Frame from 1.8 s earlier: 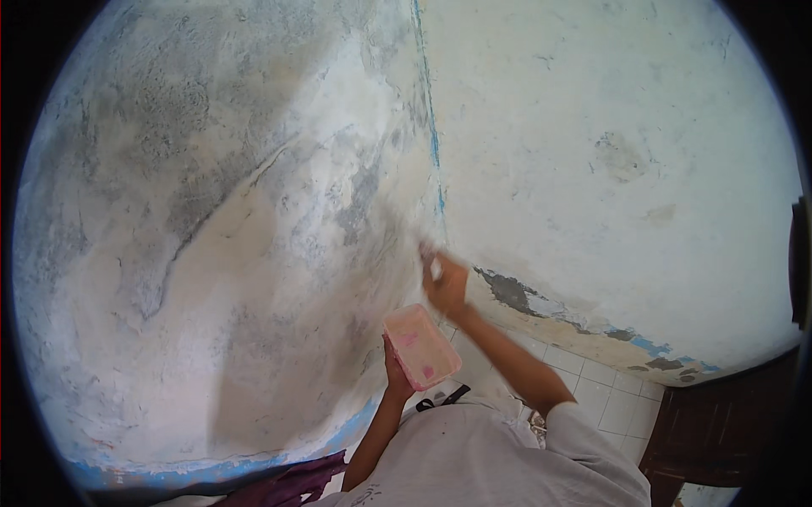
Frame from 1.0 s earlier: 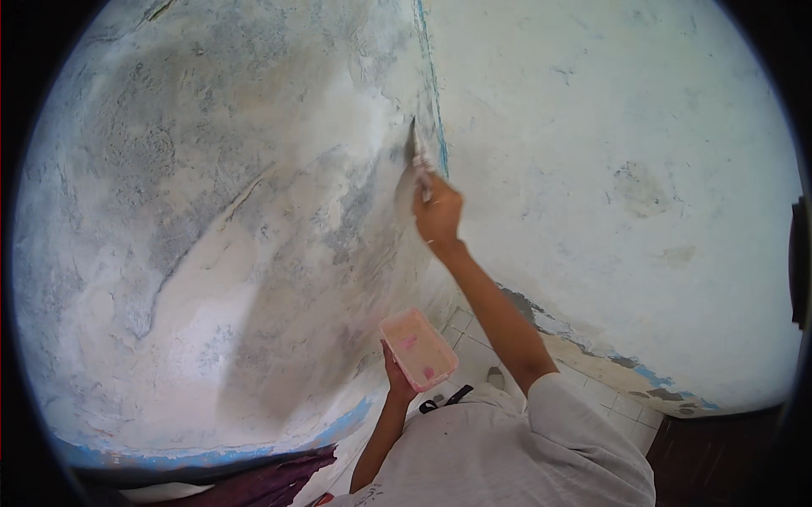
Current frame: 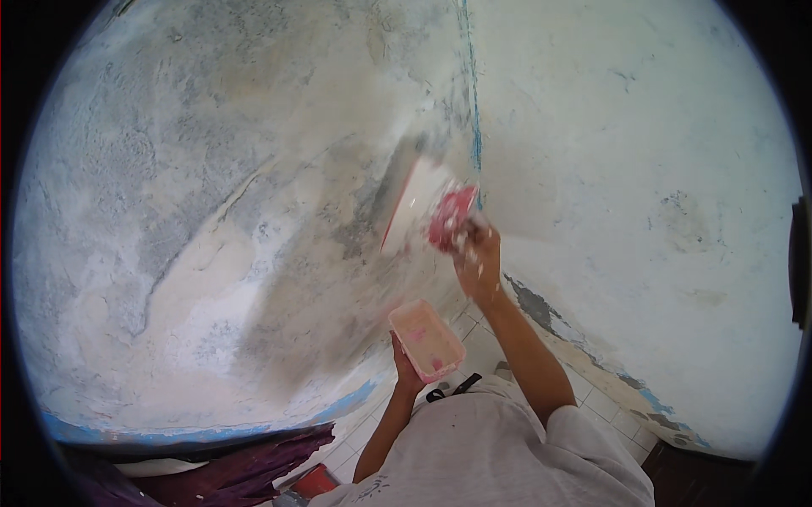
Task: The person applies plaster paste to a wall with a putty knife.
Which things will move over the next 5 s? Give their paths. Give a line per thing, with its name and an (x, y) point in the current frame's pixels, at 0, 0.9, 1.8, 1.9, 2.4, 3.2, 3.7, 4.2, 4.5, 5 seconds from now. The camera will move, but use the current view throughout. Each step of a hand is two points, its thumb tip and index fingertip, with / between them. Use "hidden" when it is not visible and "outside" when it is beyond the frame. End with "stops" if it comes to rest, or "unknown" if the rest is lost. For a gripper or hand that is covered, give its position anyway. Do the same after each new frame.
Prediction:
pink plastic plaster tub: (426, 341) (423, 373) (418, 347) (423, 345) (417, 347) (422, 351) (422, 349) (423, 348) (421, 351) (417, 356)
red putty knife: (434, 213) (373, 305) (433, 163) (434, 177) (455, 209) (410, 211) (432, 214) (464, 225) (306, 233) (395, 194)
right hand: (448, 242)/(444, 221) (396, 322)/(390, 311) (452, 194)/(442, 187) (443, 203)/(434, 196) (462, 233)/(458, 226) (401, 252)/(402, 247) (420, 230)/(426, 211) (441, 234)/(449, 215) (314, 273)/(313, 235) (380, 228)/(384, 208)

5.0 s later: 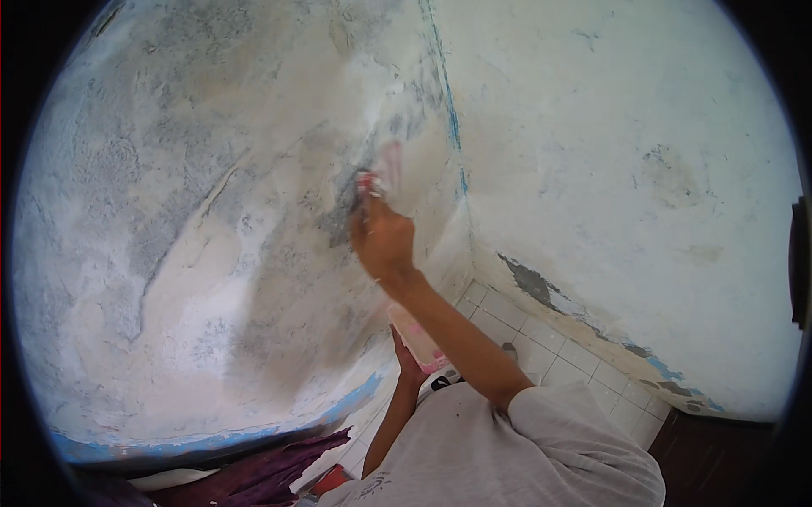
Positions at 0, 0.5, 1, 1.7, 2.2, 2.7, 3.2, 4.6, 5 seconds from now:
pink plastic plaster tub: (417, 342) (426, 332) (420, 330) (422, 336) (426, 335) (431, 328) (420, 335) (399, 360) (418, 347)
red putty knife: (376, 180) (423, 203) (453, 205) (451, 202) (440, 221) (282, 279) (450, 249) (380, 317) (432, 183)
left hand: (391, 327)/(422, 312) (392, 325)/(424, 312) (390, 322)/(421, 308) (392, 327)/(420, 312) (394, 326)/(425, 311) (396, 329)/(425, 313) (389, 330)/(418, 315) (378, 338)/(406, 327) (390, 335)/(418, 325)
right hand: (364, 215)/(366, 195) (404, 221)/(410, 198) (437, 214)/(443, 197) (432, 209)/(440, 187) (424, 233)/(432, 227) (318, 306)/(306, 266) (466, 260)/(460, 244) (390, 324)/(387, 310) (424, 212)/(427, 200)

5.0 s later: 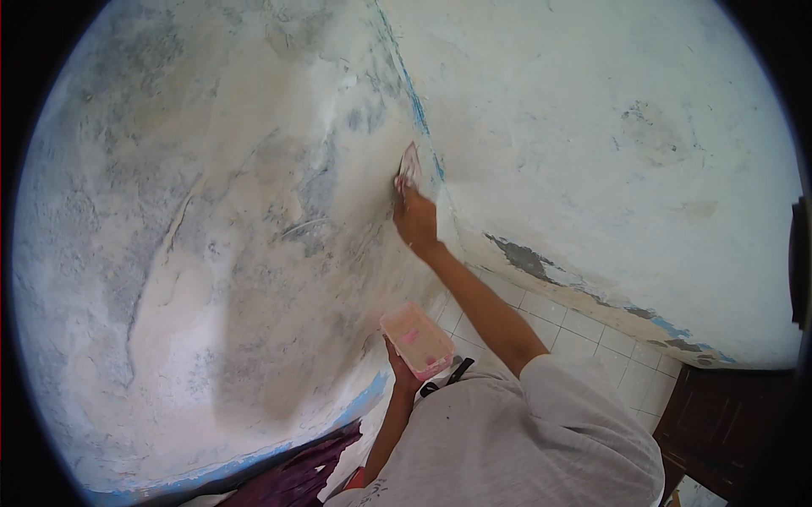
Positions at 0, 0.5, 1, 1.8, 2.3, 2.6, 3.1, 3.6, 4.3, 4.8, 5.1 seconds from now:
pink plastic plaster tub: (417, 341) (426, 329) (422, 322) (427, 320) (430, 318) (430, 319) (426, 328) (419, 337) (402, 359) (402, 354) (414, 346)
red putty knife: (407, 172) (419, 149) (440, 190) (424, 167) (429, 171) (433, 230) (425, 241) (431, 210) (350, 223) (408, 355) (402, 362)
left hand: (387, 333)/(414, 319) (395, 322)/(421, 307) (392, 318)/(417, 301) unknown
right hand: (403, 203)/(404, 191) (415, 185)/(414, 177) (460, 201)/(448, 190) (434, 183)/(429, 177) (435, 189)/(429, 184) (438, 232)/(435, 229) (431, 243)/(428, 243) (428, 216)/(428, 209) (356, 257)/(350, 242) (417, 369)/(412, 352) (413, 370)/(409, 352)

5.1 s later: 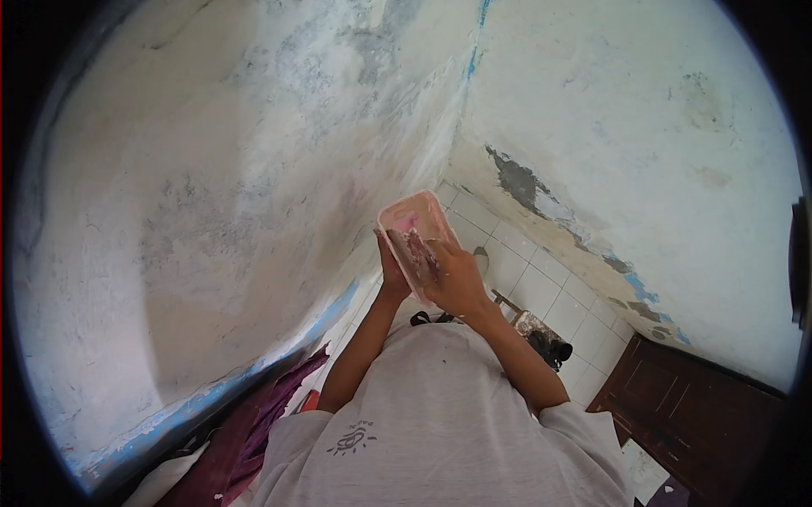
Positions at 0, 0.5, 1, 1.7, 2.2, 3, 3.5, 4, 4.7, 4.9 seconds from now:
pink plastic plaster tub: (417, 241) (417, 238) (424, 217) (424, 215) (425, 210) (423, 220) (419, 223) (420, 224) (417, 236) (412, 247)
red putty knife: (416, 252) (447, 228) (494, 174) (470, 112) (440, 135) (464, 42) (485, 82) (420, 156) (437, 156) (443, 88)
left hand: (371, 230)/(407, 212) (374, 222)/(414, 206) (381, 208)/(415, 193) (385, 210)/(413, 194) (390, 206)/(417, 191) (386, 217)/(413, 201) (384, 220)/(411, 202) (385, 221)/(413, 205) (381, 233)/(408, 214) (376, 244)/(403, 225)
right hand: (428, 263)/(426, 239) (455, 242)/(456, 225) (503, 180)/(498, 168) (462, 114)/(464, 101) (449, 144)/(447, 131) (456, 63)/(455, 66) (475, 90)/(474, 83) (440, 165)/(440, 161) (449, 161)/(442, 151) (454, 93)/(446, 87)

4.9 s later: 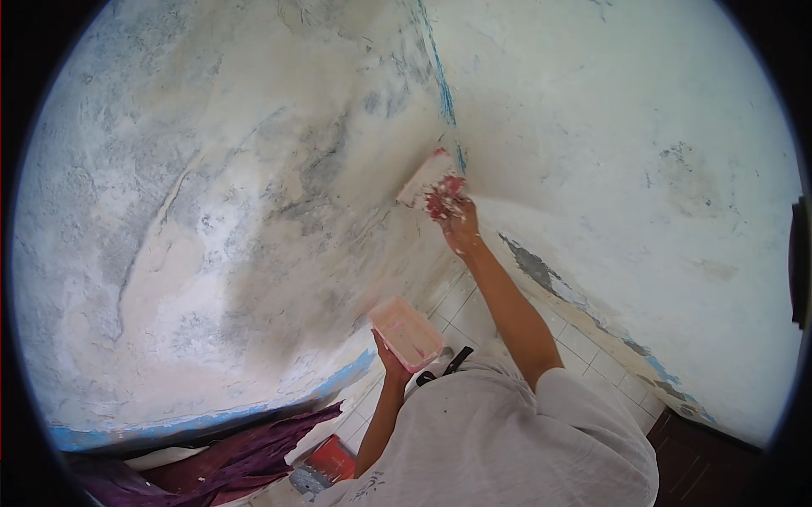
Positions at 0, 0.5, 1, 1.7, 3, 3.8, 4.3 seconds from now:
pink plastic plaster tub: (406, 335) (405, 335) (405, 336) hidden (391, 339) stops
red putty knife: (435, 190) (435, 208) (443, 223) (455, 207) (451, 209) (394, 230) (390, 225)
right hand: (444, 195)/(439, 188) (445, 212)/(438, 204) (448, 228)/(442, 223) (458, 224)/(455, 213) (452, 226)/(449, 220) (377, 259)/(380, 255) (376, 243)/(379, 235)

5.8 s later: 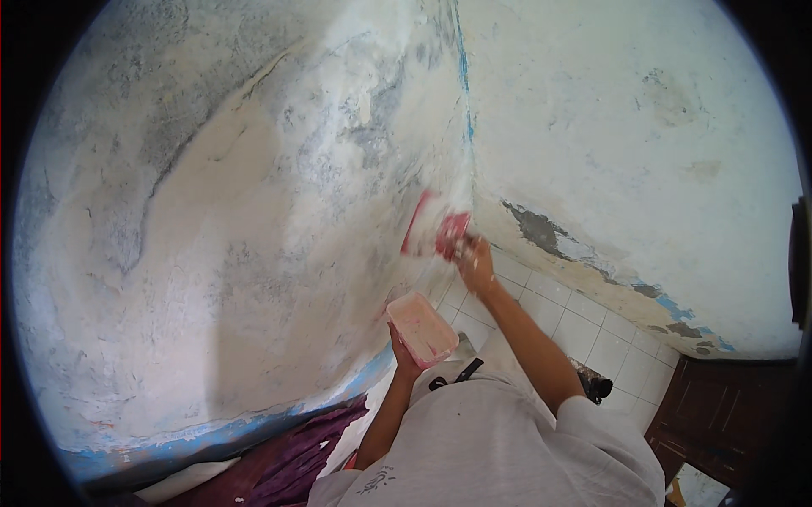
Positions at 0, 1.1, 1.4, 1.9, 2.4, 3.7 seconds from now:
pink plastic plaster tub: (421, 328) (424, 321) (436, 310) (437, 308) (436, 301) (450, 296)
red putty knife: (439, 231) (470, 251) (455, 302) (455, 301) (440, 308) (453, 299)
left hand: (389, 324)/(418, 311) (385, 316)/(413, 303) (400, 300)/(430, 283) (400, 300)/(430, 279) (400, 296)/(434, 276) (413, 289)/(443, 272)
right hand: (448, 243)/(444, 226) (470, 259)/(467, 257) (459, 316)/(458, 301) (456, 313)/(452, 298) (453, 315)/(451, 301) (456, 306)/(455, 293)

